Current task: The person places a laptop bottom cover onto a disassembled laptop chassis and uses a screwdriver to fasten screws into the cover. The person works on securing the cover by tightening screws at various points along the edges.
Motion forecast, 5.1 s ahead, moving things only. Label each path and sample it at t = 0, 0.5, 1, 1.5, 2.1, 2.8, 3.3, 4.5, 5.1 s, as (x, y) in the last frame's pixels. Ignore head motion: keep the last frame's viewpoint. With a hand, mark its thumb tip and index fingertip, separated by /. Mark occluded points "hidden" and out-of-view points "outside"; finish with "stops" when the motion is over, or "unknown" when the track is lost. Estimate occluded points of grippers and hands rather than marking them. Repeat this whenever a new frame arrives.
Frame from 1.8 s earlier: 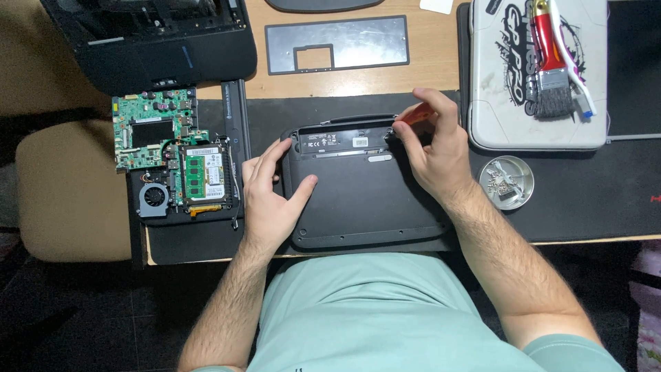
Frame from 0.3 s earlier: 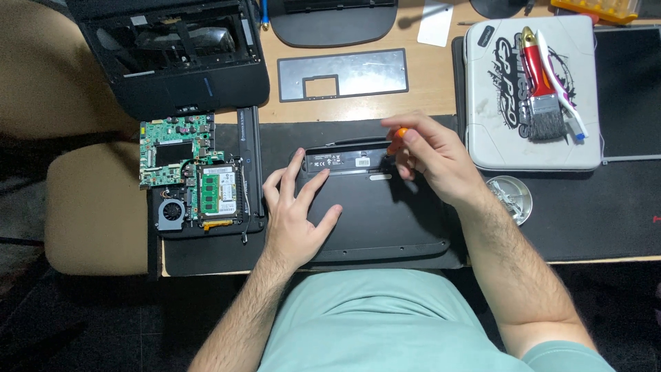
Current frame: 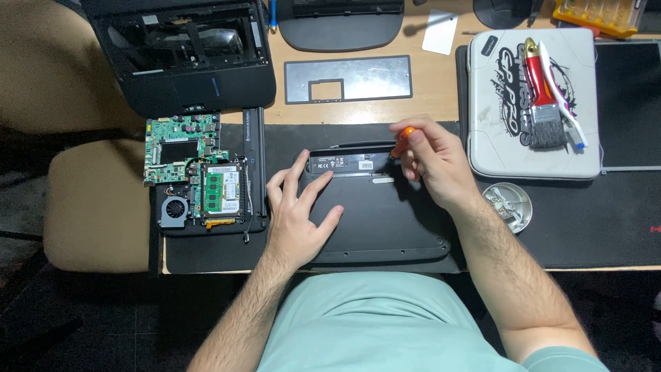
orange-handled screwdriver: (401, 144) (407, 142) (403, 145) (402, 144) (410, 136) (418, 138) (544, 193) (372, 160) (326, 146)
left hand: (339, 207)/(332, 174) (339, 207)/(332, 175) (339, 208)/(332, 175) (339, 208)/(332, 175) (339, 207)/(332, 174) (339, 208)/(332, 175) (339, 208)/(332, 176) (339, 207)/(321, 177) (331, 203)/(310, 178)
right hand: (415, 134)/(397, 130) (415, 133)/(405, 121) (412, 134)/(401, 129) (419, 130)/(393, 124) (402, 140)/(403, 111) (412, 138)/(417, 119) (521, 192)/(528, 180) (363, 178)/(372, 126) (325, 154)/(316, 128)

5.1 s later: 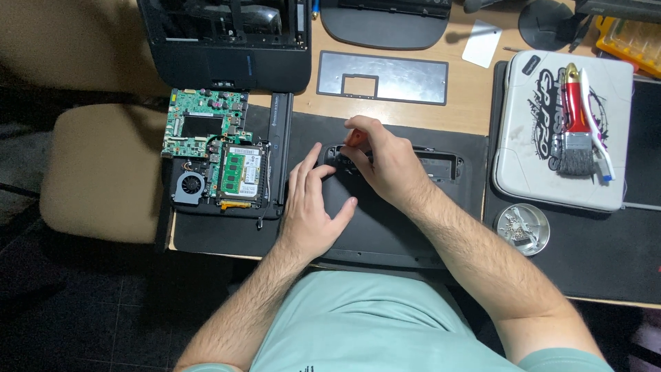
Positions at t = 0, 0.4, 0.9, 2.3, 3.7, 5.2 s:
orange-handled screwdriver: (355, 141) (351, 144) (345, 150) (351, 148) (353, 144) (582, 225)
right hand: (352, 149)/(349, 121) (346, 150)/(341, 124) (351, 145)/(327, 135) (362, 134)/(342, 127) (343, 153)/(339, 124) (558, 223)/(559, 223)

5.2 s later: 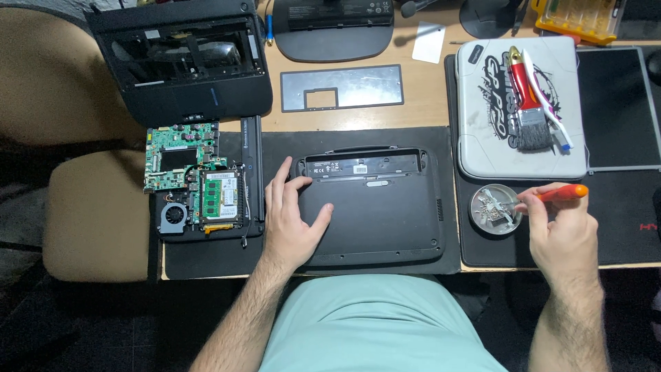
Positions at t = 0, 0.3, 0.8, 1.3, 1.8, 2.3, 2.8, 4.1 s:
orange-handled screwdriver: (554, 195) (560, 198) (471, 205) (483, 200) (495, 199) (480, 186) hidden (485, 236)
dark gray laptop with carry handle: (368, 208) (368, 208) (370, 208) (372, 208) (371, 206) (389, 204) (438, 195) (375, 219)
left hand: (327, 207)/(309, 183) (326, 206)/(306, 178) (340, 219)/(300, 182) (330, 216)/(289, 191) (326, 208)/(295, 188) (336, 195)/(321, 177) (400, 194)/(373, 156) (315, 222)/(309, 185)
right hand: (531, 197)/(533, 197) (539, 196)/(552, 193) (445, 203)/(447, 210) (449, 205)/(463, 208) (450, 210)/(476, 203) (471, 222)/(470, 211) (446, 233)/(449, 216) (441, 241)/(468, 246)

